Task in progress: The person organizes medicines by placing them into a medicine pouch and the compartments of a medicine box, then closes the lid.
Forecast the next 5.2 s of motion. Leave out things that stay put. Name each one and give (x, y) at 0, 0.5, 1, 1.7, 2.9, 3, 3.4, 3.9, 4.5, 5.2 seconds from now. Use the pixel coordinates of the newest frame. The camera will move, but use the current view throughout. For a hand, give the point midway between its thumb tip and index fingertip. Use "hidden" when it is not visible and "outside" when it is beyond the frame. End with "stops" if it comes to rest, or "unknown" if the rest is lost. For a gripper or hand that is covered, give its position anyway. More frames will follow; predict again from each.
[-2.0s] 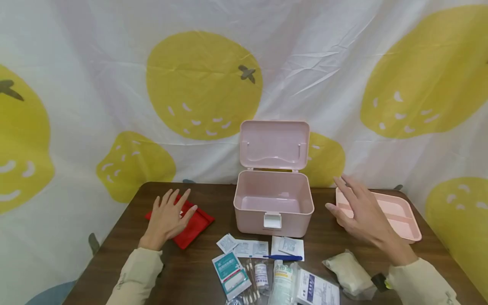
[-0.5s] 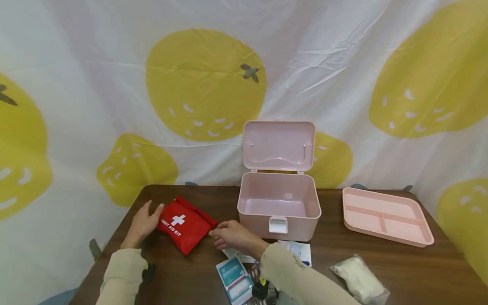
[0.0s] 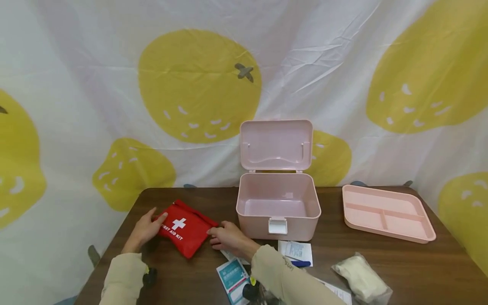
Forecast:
red first aid pouch: (185, 229) (187, 231) (184, 233) (191, 243) (220, 260) (220, 261) (218, 263) (215, 262) (218, 262) (214, 262)
left hand: (168, 208) (169, 215) (169, 219) (176, 233) (203, 242) (203, 242) (205, 242) (207, 248) (213, 251) (209, 251)
right hand: (215, 224) (217, 225) (217, 223) (226, 225) (253, 232) (253, 232) (244, 233) (225, 257) (226, 270) (237, 256)

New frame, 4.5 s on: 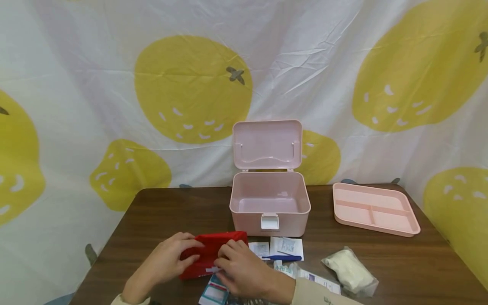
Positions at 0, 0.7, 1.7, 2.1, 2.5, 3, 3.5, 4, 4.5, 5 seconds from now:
red first aid pouch: (210, 253) (205, 253) (188, 246) (189, 246) (188, 248) stops
small white bottle in clear wrap: (260, 277) (260, 277) (260, 277) (260, 277) (261, 277) (261, 275) (260, 269) (259, 269) (258, 267) (248, 261)
left hand: (207, 247) (203, 248) (186, 242) (186, 242) (186, 244) stops
right hand: (220, 265) (230, 251) (254, 242) (258, 255) (259, 260) (260, 256) (259, 252) (258, 250) (257, 250) (248, 241)

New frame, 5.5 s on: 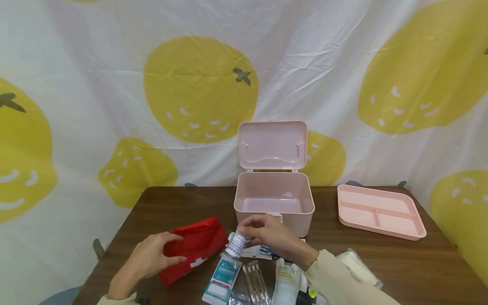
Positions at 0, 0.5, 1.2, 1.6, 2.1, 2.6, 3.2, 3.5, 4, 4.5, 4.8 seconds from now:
small white bottle in clear wrap: (237, 243) (216, 233) (196, 239) (196, 240) (196, 244) (199, 249) (203, 253) stops
right hand: (241, 225) (224, 215) (207, 223) (207, 225) (206, 231) (205, 234) (209, 233) (220, 231) (239, 246) (248, 245) (249, 244)

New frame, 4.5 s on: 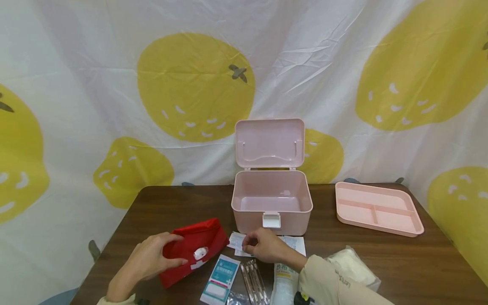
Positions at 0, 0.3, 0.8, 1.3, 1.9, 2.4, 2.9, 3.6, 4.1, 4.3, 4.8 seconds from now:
long white sachet: (243, 251) (242, 249) (245, 252) (249, 265) (254, 268) (258, 269) (252, 257) (247, 251) (236, 241) (227, 237) (200, 232)
small square white sachet: (236, 241) (236, 241) (238, 243) (240, 252) (243, 254) (238, 260) (235, 269) stops
right hand: (246, 244) (247, 243) (252, 244) (256, 255) (258, 257) (258, 256) (254, 246) (249, 236) (240, 227) (232, 224) (209, 222)

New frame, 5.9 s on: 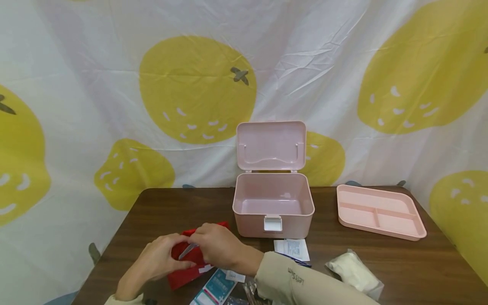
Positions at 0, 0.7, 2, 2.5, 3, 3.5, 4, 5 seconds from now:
red first aid pouch: (192, 261) (194, 256) (199, 253) stops
long white sachet: (188, 250) (197, 258) (202, 253) stops
right hand: (199, 241) (208, 251) (218, 240) (235, 243) (250, 252) (251, 259) (256, 263) (259, 284)

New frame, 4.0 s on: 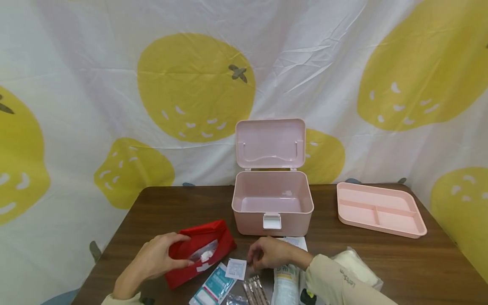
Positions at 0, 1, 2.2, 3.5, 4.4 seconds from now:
clear packet of cotton swabs: (255, 291) (255, 290) (256, 283) (237, 251) (211, 238)
right hand: (255, 261) (258, 281) (252, 263) (248, 232) (226, 222)

